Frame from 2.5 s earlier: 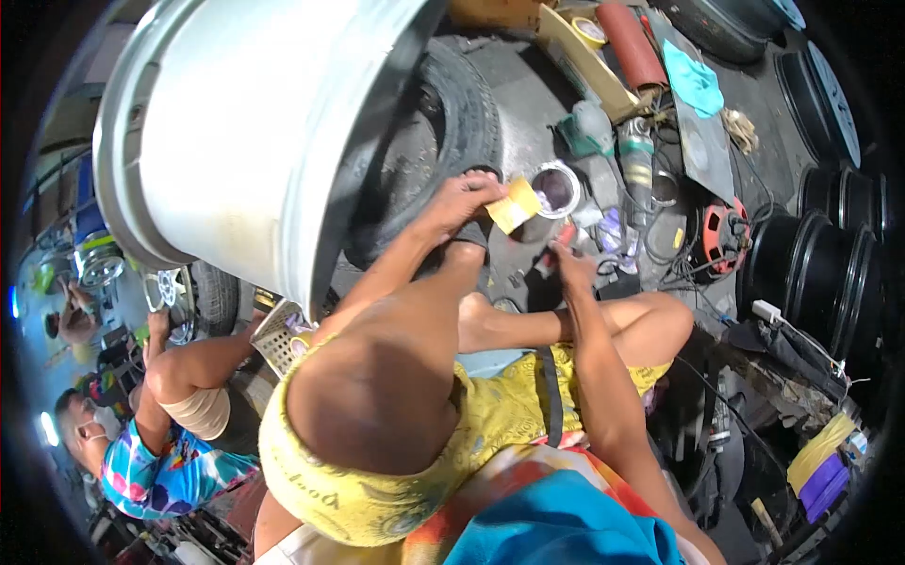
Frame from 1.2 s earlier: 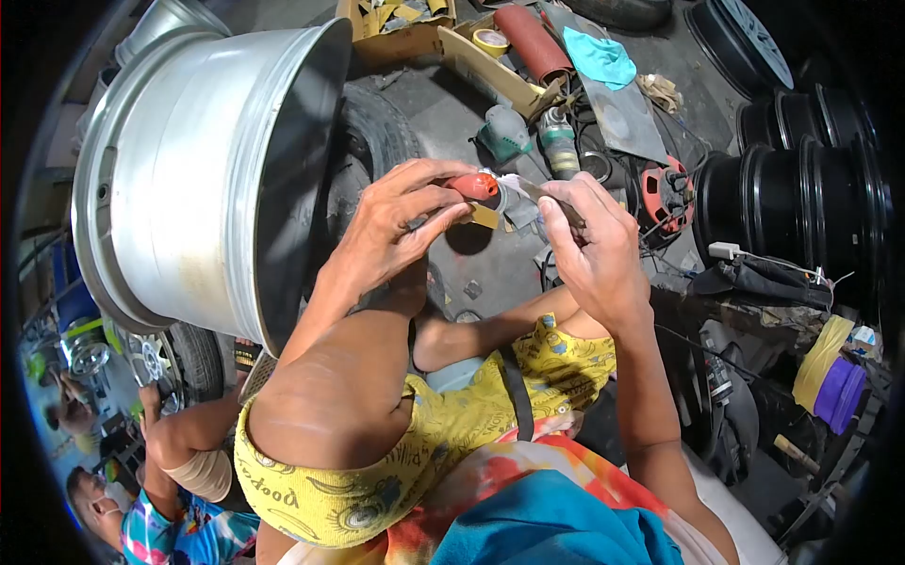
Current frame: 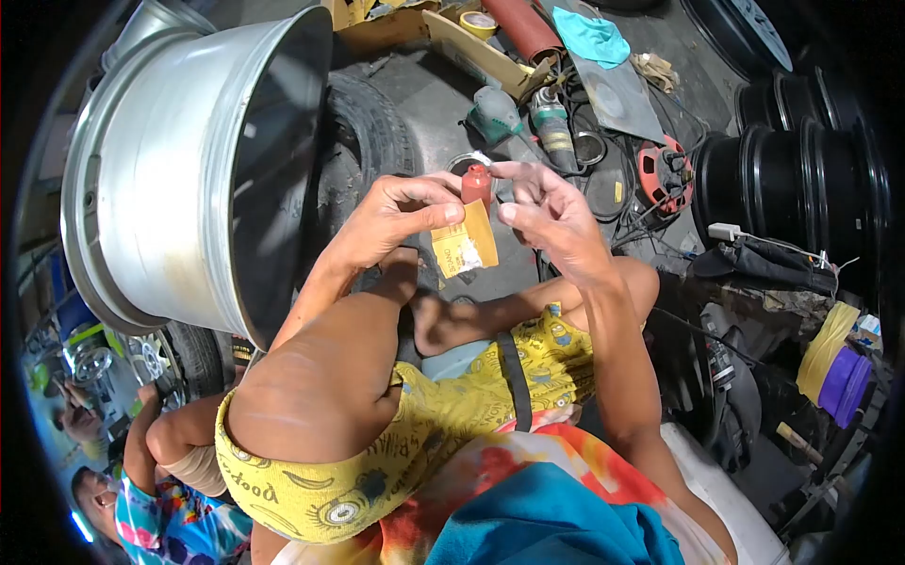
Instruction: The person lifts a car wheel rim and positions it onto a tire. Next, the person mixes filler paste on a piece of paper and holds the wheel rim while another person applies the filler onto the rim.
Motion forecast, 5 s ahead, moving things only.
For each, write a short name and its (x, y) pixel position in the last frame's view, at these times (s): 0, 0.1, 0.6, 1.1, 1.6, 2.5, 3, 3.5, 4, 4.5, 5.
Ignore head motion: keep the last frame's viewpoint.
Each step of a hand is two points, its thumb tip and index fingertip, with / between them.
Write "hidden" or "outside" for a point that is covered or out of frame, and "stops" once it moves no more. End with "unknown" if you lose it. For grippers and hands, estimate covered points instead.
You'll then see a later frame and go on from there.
yellow mixing paper: (464, 240) (468, 248) (432, 178) (412, 195) (405, 227) (431, 176) (429, 178) (430, 182) (432, 184) (437, 189) (430, 181)
small red hardener tube: (477, 185) (486, 193) (530, 207) (501, 251) stops
metal putty spatula: (506, 195) (511, 199) (524, 210) (531, 217) (517, 209) (475, 207) (453, 209) (465, 205) (471, 207) (466, 214) (452, 206)
left hand: (457, 212)/(463, 213) (464, 220)/(469, 221) (421, 160)/(435, 163) (406, 158)/(426, 169) (394, 201)/(389, 203) (422, 154)/(418, 167) (422, 162)/(416, 168) (420, 164)/(415, 171) (424, 168)/(419, 172) (429, 168)/(424, 174) (420, 163)/(419, 169)
right hand: (508, 206)/(495, 173) (500, 212)/(486, 177) (529, 215)/(529, 204) (519, 232)/(527, 221) (504, 215)/(505, 217) (496, 218)/(490, 195) (478, 229)/(472, 208) (487, 224)/(481, 203) (484, 223)/(478, 206) (482, 218)/(475, 206) (475, 223)/(470, 205)

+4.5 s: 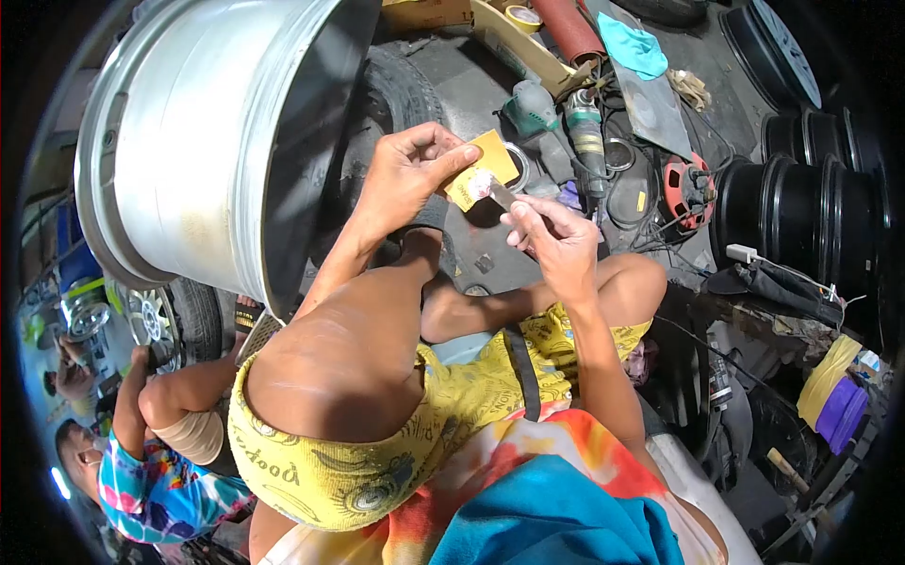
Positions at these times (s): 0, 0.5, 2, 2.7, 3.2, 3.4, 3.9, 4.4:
metal putty spatula: (505, 199) (494, 189) (490, 180) (499, 195) (500, 194) (512, 187) (497, 179) (505, 182)
left hand: (476, 148)/(470, 153) (468, 142)/(464, 148) (462, 140)/(463, 147) (461, 138)/(460, 142) (466, 142)/(462, 147) (473, 147)/(468, 149) (463, 140)/(463, 146) (462, 136)/(459, 142)

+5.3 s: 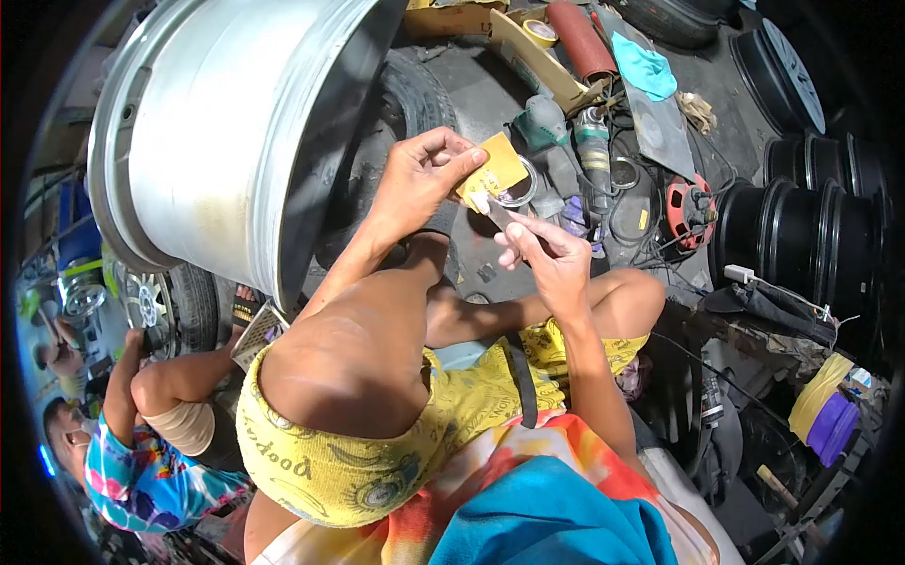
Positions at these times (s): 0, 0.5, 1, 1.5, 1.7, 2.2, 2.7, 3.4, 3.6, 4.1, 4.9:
silver wheel rim: (245, 127) (245, 127) (245, 127) (245, 127) (250, 125) (258, 120) (256, 148) (231, 144) (229, 134) stops
yellow mixing paper: (492, 172) (493, 170) (472, 159) (104, 107) hidden (119, 251) (154, 263) (151, 277) (119, 295) (124, 80) (236, 5)
metal putty spatula: (502, 215) (514, 222) (520, 228) (516, 234) (513, 236) (475, 100) outside outside outside (503, 22) (304, 36)
left hand: (484, 153)/(478, 157) (481, 148)/(479, 156) (453, 140)/(454, 147) (63, 144)/(100, 104) unknown
right hand: (518, 225)/(510, 209) (531, 243)/(531, 225) (536, 248)/(527, 235) (528, 241)/(525, 242) (523, 245)/(521, 247) (474, 139)/(473, 137) outside outside outside (496, 27)/(491, 26) (370, 39)/(338, 9)

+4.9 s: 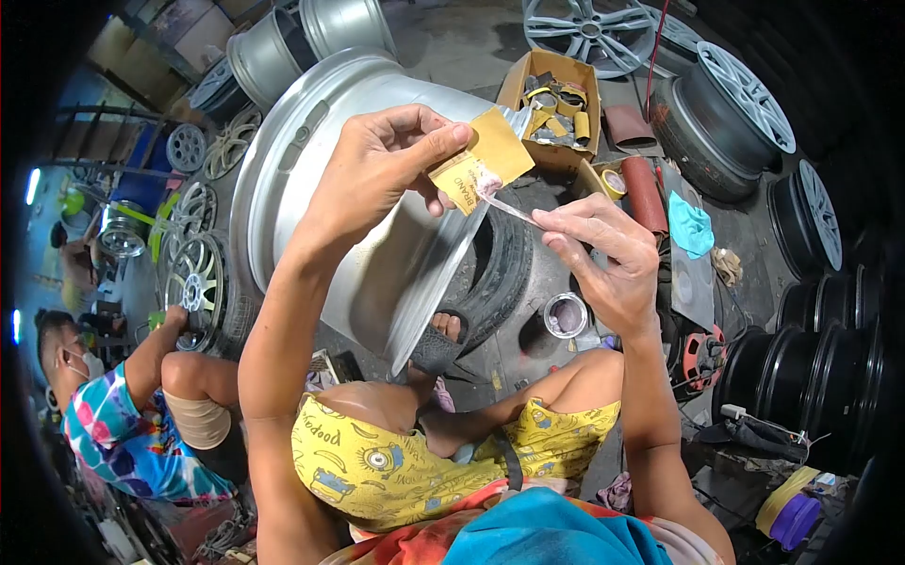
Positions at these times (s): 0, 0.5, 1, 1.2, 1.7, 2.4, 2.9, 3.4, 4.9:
silver wheel rim: (379, 226) (379, 226) (379, 226) (379, 226) (379, 226) (379, 226) (379, 226) (380, 218) (332, 200)
yellow mixing paper: (482, 161) (421, 130) (416, 143) (412, 147) (401, 147) (386, 148) (298, 165) (307, 115) (216, 102)
metal putty spatula: (515, 212) (533, 167) (535, 168) (539, 164) (535, 158) (522, 166) (524, 229) (543, 282) (465, 304)
left hand: (467, 127)/(467, 144) (397, 109)/(407, 120) (390, 118)/(399, 130) (386, 125)/(399, 136) (377, 126)/(389, 133) (359, 128)/(370, 139) (266, 151)/(282, 150) (283, 103)/(277, 103) (203, 93)/(206, 96)
right hand: (551, 234)/(545, 210) (561, 194)/(558, 170) (568, 190)/(563, 166) (577, 186)/(571, 162) (562, 182)/(558, 160) (537, 194)/(541, 171) (540, 258)/(534, 236) (562, 298)/(554, 282) (466, 315)/(458, 317)

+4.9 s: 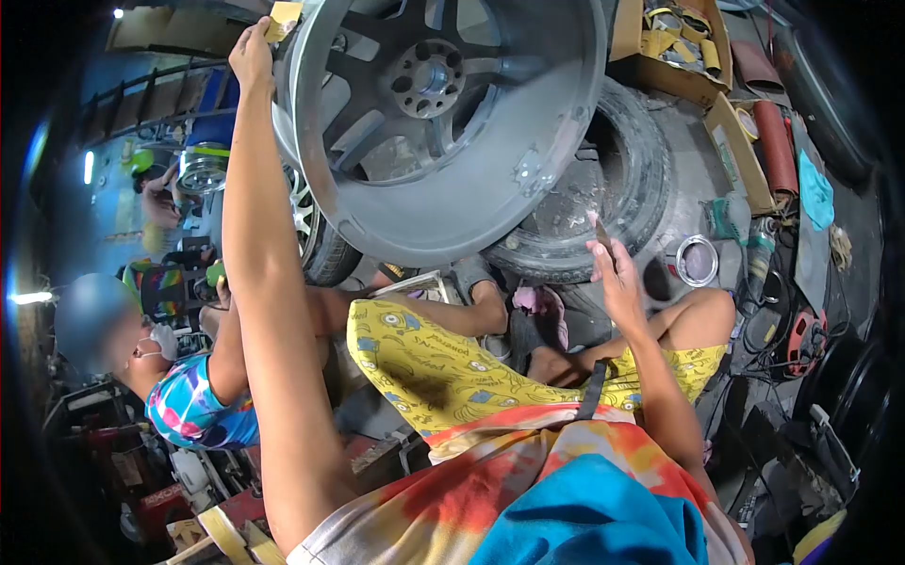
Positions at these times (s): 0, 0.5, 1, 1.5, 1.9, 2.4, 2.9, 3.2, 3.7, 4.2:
silver wheel rim: (441, 106) (439, 111) (437, 112) (457, 134) (471, 135) (473, 147) (486, 151) (484, 146) (449, 143) (450, 139)
yellow mixing paper: (283, 20) (276, 21) (286, 30) (296, 39) (304, 47) (309, 39) (326, 43) (325, 33) hidden hidden
metal putty spatula: (600, 232) (601, 215) (589, 171) (628, 183) (659, 179) (624, 284) (650, 289) hidden hidden hidden
pink rag: (539, 304) (539, 304) (539, 304) (539, 304) (539, 304) (539, 304) (539, 304) (540, 303) (543, 301) (597, 170)
left hand: (265, 14)/(270, 17) (272, 33)/(267, 13) (275, 27)/(271, 23) (282, 54)/(290, 57) (284, 48)/(290, 49) (292, 38)/(298, 42) (305, 27)/(310, 36) (303, 33)/(306, 39) (289, 50)/(299, 51) (287, 52)/(295, 56)
right hand: (600, 245)/(589, 245) (584, 219)/(586, 223) (549, 165)/(572, 170) (591, 182)/(614, 187) (643, 183)/(648, 192) (622, 288)/(622, 287) (611, 301)/(617, 287) (529, 301)/(512, 294) (550, 312)/(538, 306) (597, 118)/(596, 99)

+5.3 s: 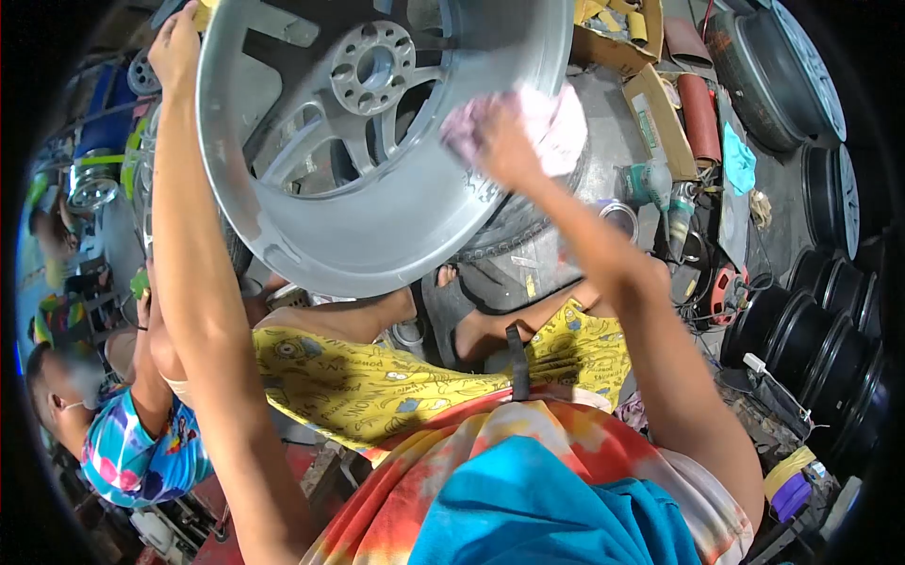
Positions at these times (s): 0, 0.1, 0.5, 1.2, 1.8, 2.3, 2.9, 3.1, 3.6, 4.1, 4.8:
silver wheel rim: (382, 120) (389, 120) (409, 104) (395, 164) (395, 164) (396, 112) (397, 129) (396, 122) stops
yellow mixing paper: (204, 13) (217, 7) outside (612, 142) (613, 133) (155, 33) hidden hidden hidden hidden hidden
pink rag: (526, 127) (471, 191) (470, 308) (498, 283) stops
left hand: (190, 8)/(191, 1) (191, 1)/(197, 3) outside (637, 37)/(582, 62) (583, 42)/(560, 55) unknown
right hand: (474, 140)/(476, 114) (440, 195)/(441, 169) (485, 293)/(484, 282) (656, 260)/(665, 221) (685, 371)/(648, 255) (533, 176)/(515, 154) (510, 180)/(474, 155) (510, 176)/(478, 150) (502, 175)/(476, 151) (491, 176)/(465, 161) (508, 174)/(475, 153)

